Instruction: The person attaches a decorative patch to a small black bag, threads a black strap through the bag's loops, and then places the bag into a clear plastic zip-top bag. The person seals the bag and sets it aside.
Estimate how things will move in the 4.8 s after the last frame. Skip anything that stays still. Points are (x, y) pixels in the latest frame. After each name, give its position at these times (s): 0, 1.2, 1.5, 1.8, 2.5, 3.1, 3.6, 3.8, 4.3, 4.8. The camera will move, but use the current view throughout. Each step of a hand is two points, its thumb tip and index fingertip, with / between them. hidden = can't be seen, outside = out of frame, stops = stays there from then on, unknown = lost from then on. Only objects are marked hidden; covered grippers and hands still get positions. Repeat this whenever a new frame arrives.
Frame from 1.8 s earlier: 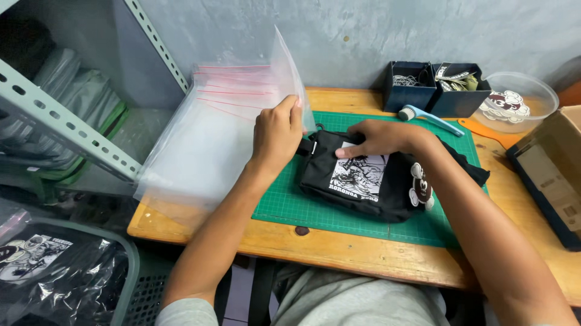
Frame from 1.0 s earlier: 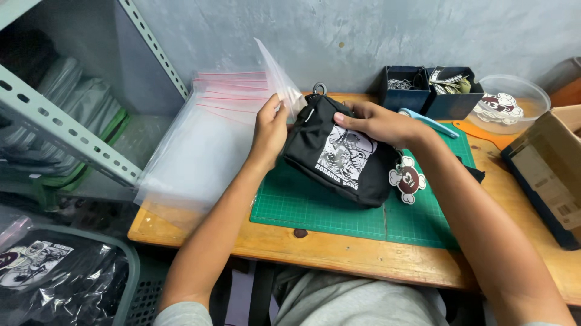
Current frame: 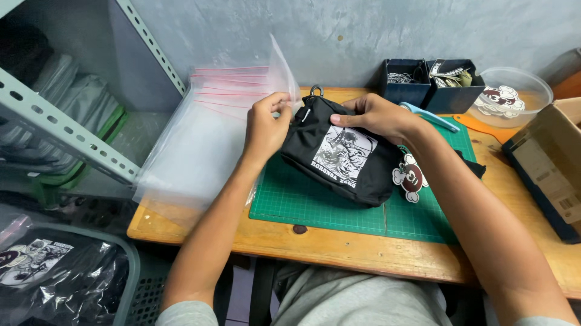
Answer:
black pouch with white print and bear tag: (340, 154) (356, 170) (356, 159) (364, 149) (362, 135) (355, 138) (353, 133) (354, 127) (346, 119) (341, 115)
clear zip-top plastic bag: (284, 77) (292, 85) (303, 87) (311, 85) (318, 78) (321, 88) (331, 80) (337, 82) (335, 88) (331, 89)
left hand: (286, 106)/(292, 102) (299, 110)/(295, 115) (309, 117)/(307, 112) (304, 128)/(314, 113) (305, 138)/(316, 105) (359, 159)/(348, 127) (358, 180)/(339, 131) (347, 173)/(344, 136) (342, 164)/(343, 142) (339, 152)/(345, 141)
right hand: (329, 123)/(329, 126) (337, 138)/(336, 134) (344, 132)/(350, 126) (350, 117)/(351, 98) (356, 100)/(355, 92) (353, 106)/(357, 94) (385, 144)/(370, 104) (401, 180)/(385, 111) (391, 160)/(396, 107) (385, 145)/(394, 118)

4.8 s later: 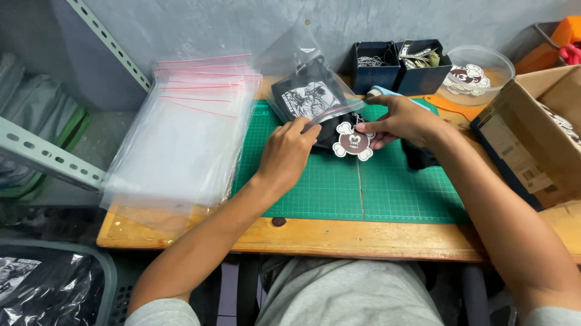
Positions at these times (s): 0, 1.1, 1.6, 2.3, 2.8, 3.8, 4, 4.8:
black pouch with white print and bear tag: (313, 103) (299, 99) (301, 97) (295, 111) (294, 112) (291, 89) (255, 97) (255, 97)
clear zip-top plastic bag: (301, 77) (296, 84) (308, 100) (307, 115) (306, 117) (303, 103) (271, 115) (271, 115)
left hand: (314, 141)/(319, 129) (320, 130)/(309, 111) (323, 135)/(332, 134) (347, 156)/(353, 150) (337, 166)/(343, 156) (343, 125)/(336, 127) (367, 79)/(364, 83) (356, 84)/(356, 90)
right hand: (359, 131)/(367, 103) (344, 123)/(351, 83) (347, 116)/(358, 100) (364, 122)/(353, 105) (355, 123)/(357, 110) (422, 57)/(422, 55) (438, 27)/(430, 23) (428, 10)/(424, 11)

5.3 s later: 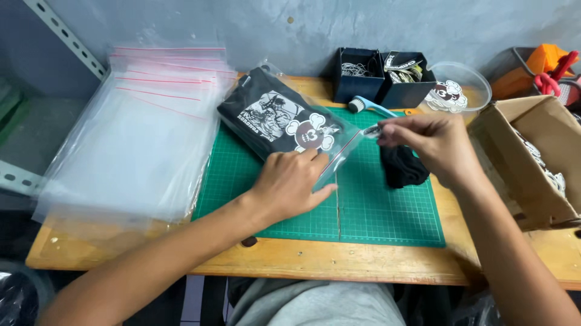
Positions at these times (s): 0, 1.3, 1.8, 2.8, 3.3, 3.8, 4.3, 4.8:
black pouch with white print and bear tag: (275, 118) (283, 131) (283, 131) (304, 132) (304, 132) (306, 135) (305, 138) (308, 176)
clear zip-top plastic bag: (289, 125) (297, 137) (298, 137) (317, 139) (317, 137) (318, 142) (318, 144) (323, 179)
small black-and-white square sticker: (371, 131) (313, 148) (307, 145) (317, 142) (319, 141) (320, 142) (322, 145) hidden
left hand: (337, 188)/(317, 171) (333, 183)/(329, 188) (335, 186)/(332, 184) (342, 188)/(335, 193) (343, 189)/(337, 194) (342, 189)/(337, 196) (345, 195)/(338, 200) (359, 197)/(361, 184)
right hand: (386, 129)/(381, 125) (327, 151)/(327, 147) (333, 164)/(318, 141) (345, 190)/(349, 199) (344, 186)/(351, 195) (350, 175)/(358, 184) (363, 159)/(366, 172) (395, 164)/(406, 182)

